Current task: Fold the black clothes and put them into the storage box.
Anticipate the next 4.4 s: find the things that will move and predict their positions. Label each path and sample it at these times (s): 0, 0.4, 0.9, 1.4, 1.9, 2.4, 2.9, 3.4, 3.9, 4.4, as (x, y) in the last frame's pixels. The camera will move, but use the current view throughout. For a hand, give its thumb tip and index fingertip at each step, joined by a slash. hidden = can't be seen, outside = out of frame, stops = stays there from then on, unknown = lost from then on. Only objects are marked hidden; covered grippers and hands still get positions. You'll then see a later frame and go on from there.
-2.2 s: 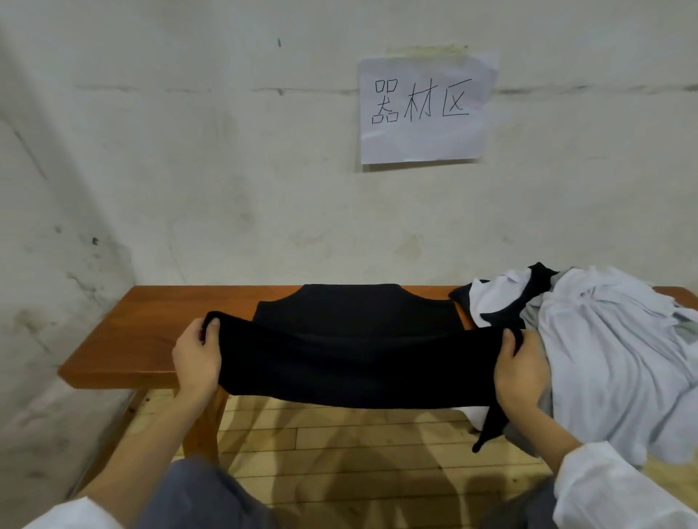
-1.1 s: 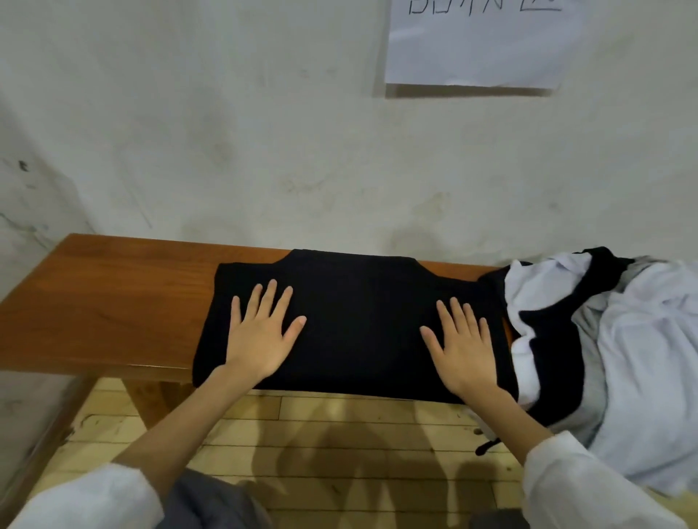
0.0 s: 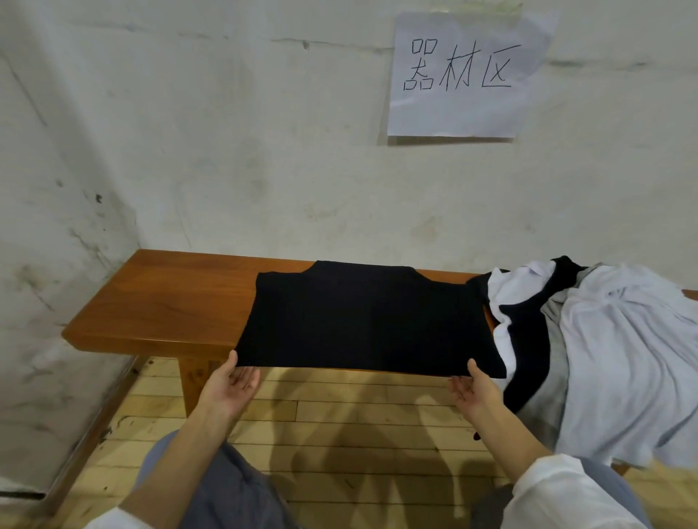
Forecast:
black tank top: (365, 322) (369, 321) (371, 309) (380, 336) (379, 338) (377, 322) (369, 320) (383, 319) (381, 326) (381, 337)
left hand: (240, 350)/(250, 351) (277, 353)/(289, 360) (269, 304)/(257, 322) (227, 300)/(222, 322) (247, 286)/(249, 297) (309, 262)/(312, 260) (348, 310)/(339, 295) (355, 355)/(354, 338) (370, 335)/(361, 302) (364, 357)/(362, 311)
right hand: (461, 360)/(454, 363) (455, 354)/(435, 366) (506, 318)/(488, 324) (561, 318)/(529, 325) (537, 311)/(514, 324) (449, 286)/(443, 288) (385, 322)/(398, 299) (395, 331)/(409, 308) (408, 337)/(408, 305) (400, 363)/(410, 319)

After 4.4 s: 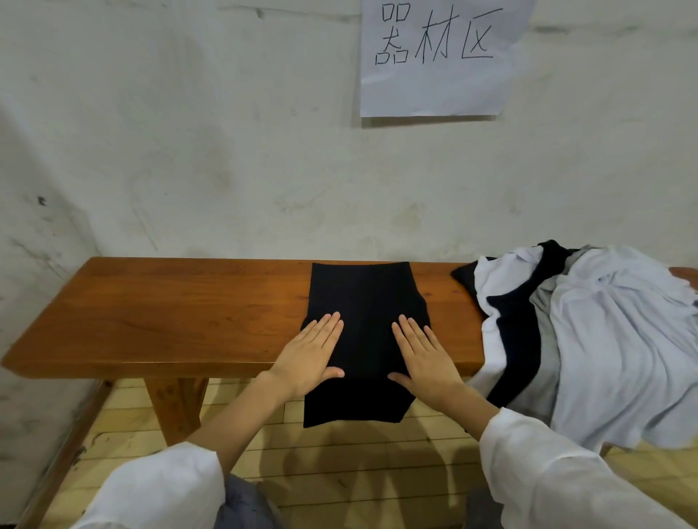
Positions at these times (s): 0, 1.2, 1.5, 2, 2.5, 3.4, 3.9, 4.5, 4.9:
black tank top: (364, 341) (378, 313) (375, 237) (372, 325) (371, 327) (376, 323) stops
left hand: (346, 365)/(342, 315) (322, 238)/(326, 241) (322, 227)/(324, 218) (335, 338)/(324, 348) (321, 286)/(319, 280) (323, 265)/(322, 249) (352, 292)/(351, 272) (325, 304)/(313, 291) (326, 322)/(317, 312)
right hand: (386, 367)/(394, 318) (416, 263)/(427, 274) (423, 242)/(419, 239) (415, 359)/(405, 344) (405, 318)/(392, 316) (410, 275)/(412, 278) (401, 283)/(409, 260) (410, 313)/(432, 285) (419, 328)/(433, 337)

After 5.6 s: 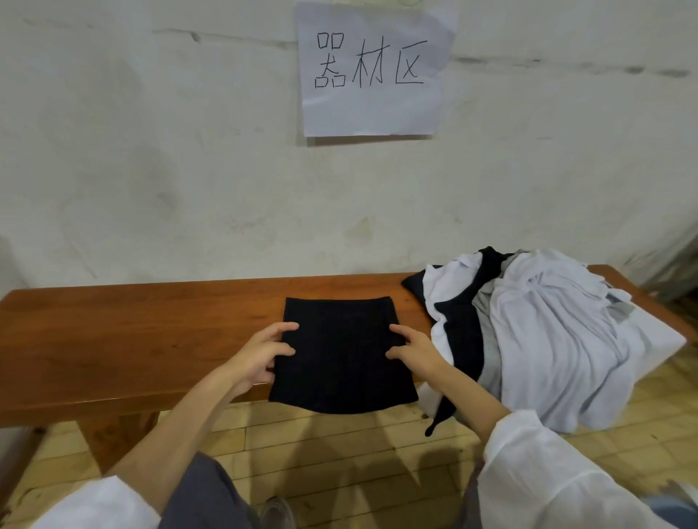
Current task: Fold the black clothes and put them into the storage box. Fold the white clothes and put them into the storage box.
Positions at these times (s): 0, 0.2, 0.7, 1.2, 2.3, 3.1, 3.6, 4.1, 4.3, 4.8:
black tank top: (341, 354) (357, 361) (558, 427) outside outside outside outside outside outside hidden
left hand: (294, 351)/(301, 326) (309, 365)/(324, 329) (491, 406)/(528, 359) outside outside outside outside (581, 431)/(601, 429) (535, 364)/(545, 354) (512, 318)/(511, 311)
right hand: (386, 355)/(388, 326) (399, 353)/(403, 324) (580, 418)/(594, 374) outside outside outside outside (596, 431)/(592, 432) (546, 376)/(532, 377) (522, 346)/(513, 345)

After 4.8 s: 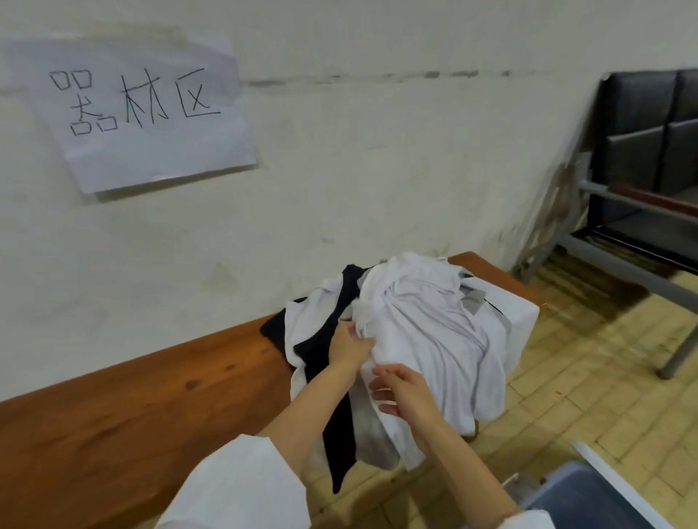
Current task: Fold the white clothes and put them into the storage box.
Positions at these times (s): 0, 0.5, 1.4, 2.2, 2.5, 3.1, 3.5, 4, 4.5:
white tank top: (428, 333) (399, 348) (146, 462) (170, 443) (172, 439) (150, 463) (154, 458) (148, 474) (144, 458)
left hand: (372, 340)/(369, 333) (296, 328)/(298, 333) (24, 512)/(23, 477) (73, 402)/(62, 378) (57, 426)/(47, 405) (18, 488)/outside outside outside outside
right hand: (379, 372)/(371, 374) (394, 357)/(390, 340) (163, 438)/(172, 420) (168, 377)/(184, 345) (194, 395)/(214, 361) (183, 422)/(208, 379) (183, 426)/(208, 382) (183, 427)/(207, 383) (157, 436)/(206, 381)

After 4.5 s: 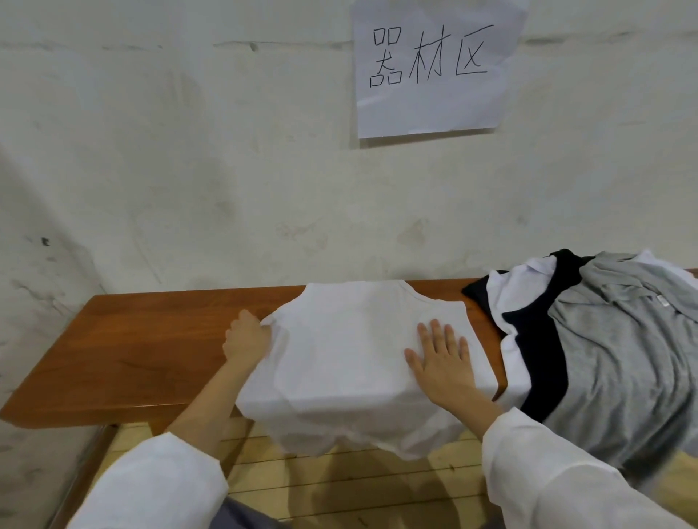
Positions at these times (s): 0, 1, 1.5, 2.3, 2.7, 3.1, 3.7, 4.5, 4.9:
white tank top: (360, 362) (357, 364) (359, 364) (356, 368) (361, 381) (365, 395) (364, 380) (359, 347) (355, 349)
left hand: (260, 325)/(250, 325) (294, 344)/(280, 324) (273, 439)/(273, 436) (280, 456)/(274, 467) (276, 460)/(278, 466) (269, 460)/(276, 431) (190, 359)/(197, 367) (248, 306)/(238, 296) (304, 347)/(291, 318)
right hand: (408, 348)/(423, 319) (412, 345)/(422, 315) (431, 445)/(436, 442) (447, 463)/(454, 465) (467, 461)/(473, 461) (490, 444)/(478, 423) (526, 349)/(525, 364) (461, 291)/(469, 290) (407, 348)/(416, 317)

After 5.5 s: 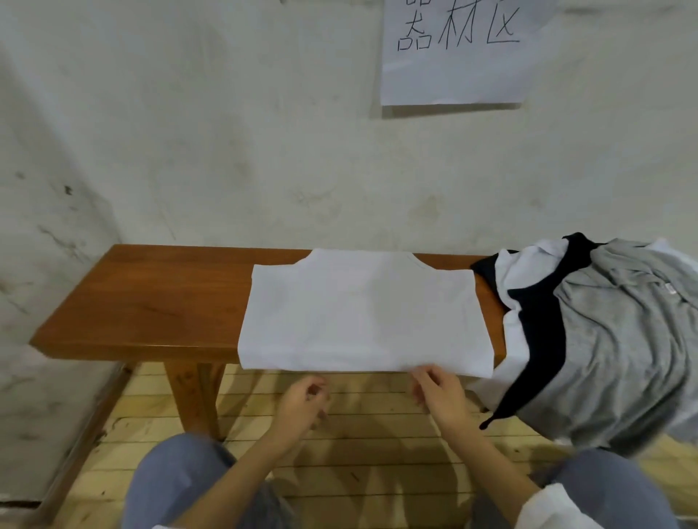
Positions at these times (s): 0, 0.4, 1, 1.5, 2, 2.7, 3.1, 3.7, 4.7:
white tank top: (365, 314) (364, 318) (362, 311) (373, 323) (375, 334) (362, 299) (360, 306) (366, 316) (368, 334)
left hand: (327, 386)/(330, 383) (273, 357)/(275, 358) (277, 344)/(286, 337) (250, 305)/(257, 314) (250, 299)/(263, 315) (317, 267)/(320, 268) (337, 301)/(339, 282) (360, 338)/(363, 319) (351, 349)/(348, 309)
right hand: (413, 369)/(409, 376) (440, 360)/(438, 361) (460, 333)/(446, 339) (526, 312)/(514, 316) (528, 303)/(521, 314) (413, 273)/(410, 280) (391, 307)/(392, 290) (400, 329)/(392, 316) (395, 351)/(400, 310)

